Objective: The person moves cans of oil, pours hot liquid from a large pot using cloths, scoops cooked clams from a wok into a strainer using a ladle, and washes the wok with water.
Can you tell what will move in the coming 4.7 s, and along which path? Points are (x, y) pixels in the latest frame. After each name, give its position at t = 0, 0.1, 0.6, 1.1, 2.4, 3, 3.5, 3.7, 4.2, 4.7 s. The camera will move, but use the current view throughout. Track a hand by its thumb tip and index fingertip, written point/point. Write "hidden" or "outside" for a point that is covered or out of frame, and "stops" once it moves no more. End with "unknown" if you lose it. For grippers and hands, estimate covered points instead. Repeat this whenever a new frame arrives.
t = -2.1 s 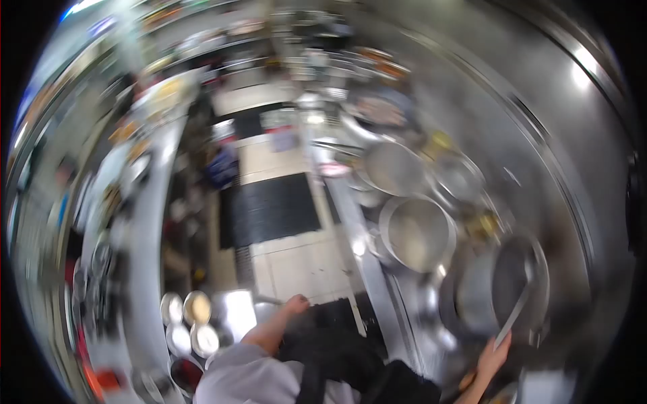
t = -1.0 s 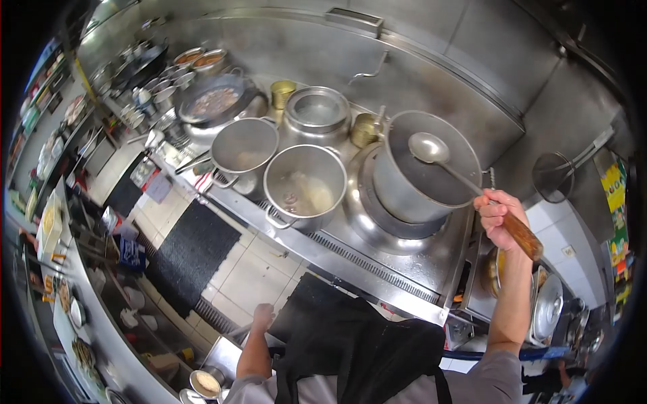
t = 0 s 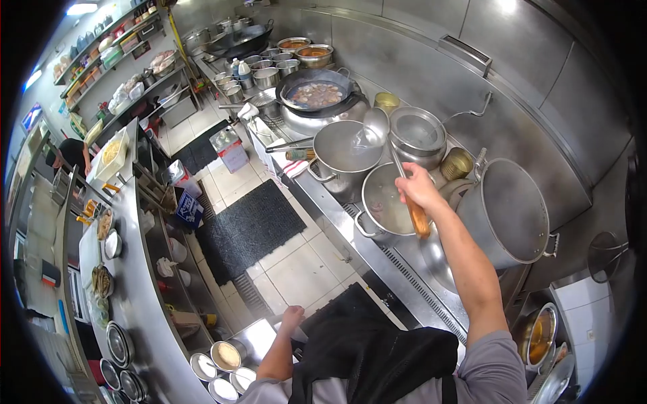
long metal ladle with wooden handle: (397, 167) (407, 164) (529, 246) (528, 259) (414, 167) (500, 207) (526, 253) (527, 256) (539, 229) (466, 170)
left hand: (303, 309)/(303, 309) (305, 309)/(305, 312) (327, 298)/(326, 299) (336, 309)/(335, 307) (308, 308)/(307, 307) (319, 303)/(317, 300) (337, 300)/(335, 298) (332, 308)/(331, 305) (327, 303)/(325, 301) (316, 303)/(314, 301)
right hand: (398, 181)/(403, 166) (411, 192)/(416, 171) (521, 277)/(533, 262) (539, 259)/(539, 264) (422, 169)/(421, 175) (493, 254)/(507, 232) (529, 260)/(527, 262) (540, 258)/(539, 264) (563, 242)/(554, 246) (481, 167)/(479, 178)

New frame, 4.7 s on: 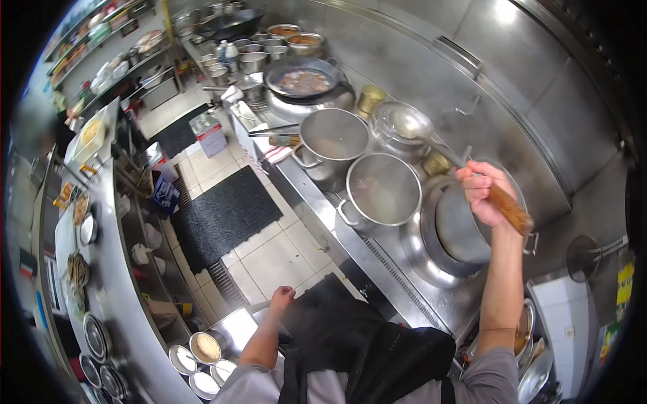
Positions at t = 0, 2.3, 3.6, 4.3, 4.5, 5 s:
long metal ladle with wooden handle: (457, 163) hidden (460, 315) (460, 315) (460, 315) hidden

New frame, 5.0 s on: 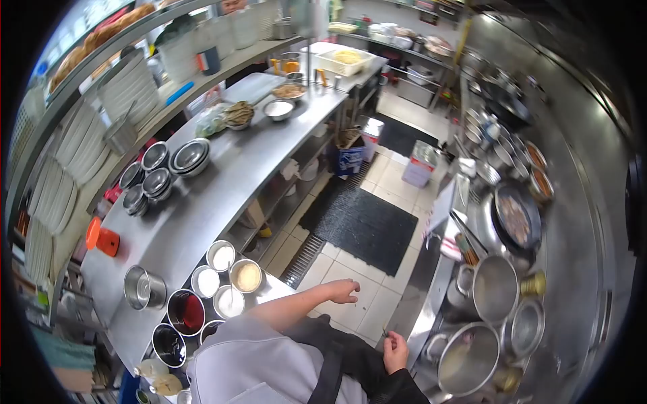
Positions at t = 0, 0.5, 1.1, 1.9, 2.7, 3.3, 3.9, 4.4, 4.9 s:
left hand: (355, 301)/(357, 291) (347, 267)/(344, 260) (353, 211)/(348, 208) (391, 115)/(390, 124) (358, 130)/(356, 132) (402, 128)/(399, 128) (421, 135)/(418, 134) (422, 141)/(422, 140) (422, 144)/(422, 142)
right hand: (389, 341)/(392, 335) (395, 235)/(396, 228) (394, 190)/(393, 185) (415, 135)/(415, 138) (424, 140)/(428, 141) (425, 155)/(428, 158) (431, 154)/(437, 159) (433, 159)/(439, 164) (434, 159)/(439, 165)

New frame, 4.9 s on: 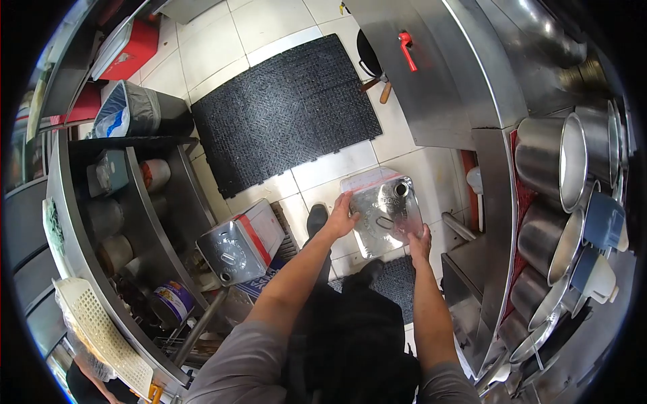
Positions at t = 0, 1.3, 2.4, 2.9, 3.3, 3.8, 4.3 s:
square metal oil can with red and white label: (383, 213) (369, 281) (410, 295) (410, 295) hidden hidden hidden
folded white cloth: (493, 374) (493, 374) (493, 374) (497, 361) (496, 370) outside outside
left hand: (357, 216)/(349, 192) (310, 379)/(306, 374) (396, 382)/(400, 372) (507, 361)/(513, 343) (497, 372)/(512, 353) outside outside
right hand: (411, 234)/(425, 224) (372, 368)/(362, 351) outside outside outside outside (296, 401)/(285, 402)

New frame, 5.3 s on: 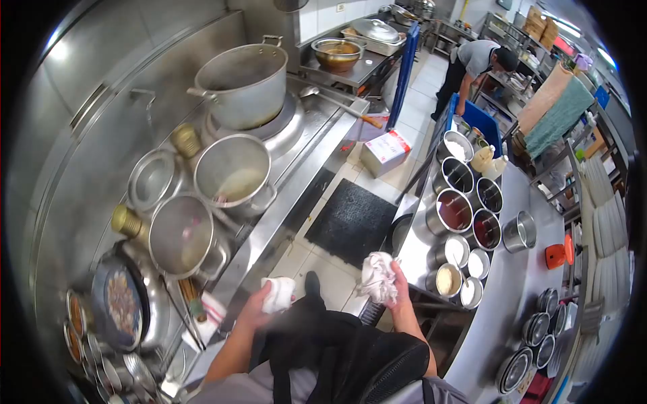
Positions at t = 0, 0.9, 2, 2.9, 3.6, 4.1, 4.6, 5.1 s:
square metal soya oil can with red and white label: (385, 154) (385, 154) (385, 154) (387, 150) (382, 155) (382, 151) (388, 132) (379, 128)
folded white cloth: (278, 294) (359, 117) (364, 85) (380, 97) (376, 103) (376, 104) (383, 93) (377, 99)
crumpled off-white cloth: (378, 278) (376, 82) (374, 73) (382, 99) (377, 104) (378, 103) (387, 89) (382, 88)
left hand: (267, 280)/(288, 281) (360, 98)/(364, 104) (370, 76)/(366, 83) (383, 97)/(379, 99) (379, 103)/(375, 104) (379, 104)/(376, 105) (388, 91)/(384, 93) (383, 93)/(378, 97)
right hand: (394, 261)/(376, 258) (381, 100)/(378, 107) (400, 113)/(402, 120) (405, 139)/(404, 142) (395, 147)/(398, 147) (394, 144)/(396, 143) (391, 130)/(392, 133) (379, 127)/(380, 132)

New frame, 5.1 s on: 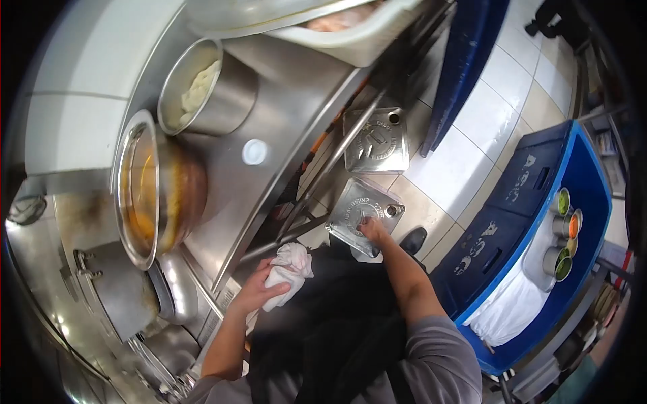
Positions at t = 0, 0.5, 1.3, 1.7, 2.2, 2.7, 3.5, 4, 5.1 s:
folded white cloth: (281, 286) (235, 313) (222, 389) outside outside outside (185, 380) (177, 387) outside
crumpled off-white cloth: (294, 260) (238, 281) (192, 366) (159, 380) (159, 386) (166, 359) (137, 324) (131, 333) outside
steel two-handled stockpot with broth and onions: (165, 353) (165, 353) (165, 353) (165, 353) (165, 353) (165, 353) (163, 351) (157, 360) outside
left hand: (289, 288)/(290, 269) (241, 318)/(243, 291) (210, 390)/(205, 363) outside/(167, 395) outside/(169, 393) outside/(174, 399) (179, 379)/(182, 374) (172, 384)/(173, 379) (133, 403)/(136, 396)
right hand: (357, 227)/(363, 226) (397, 236)/(404, 224) (303, 287)/(303, 266) (166, 376)/(183, 362) (162, 383)/(167, 373) (153, 351)/(161, 354) (137, 329)/(139, 321) (130, 335)/(133, 333) unknown

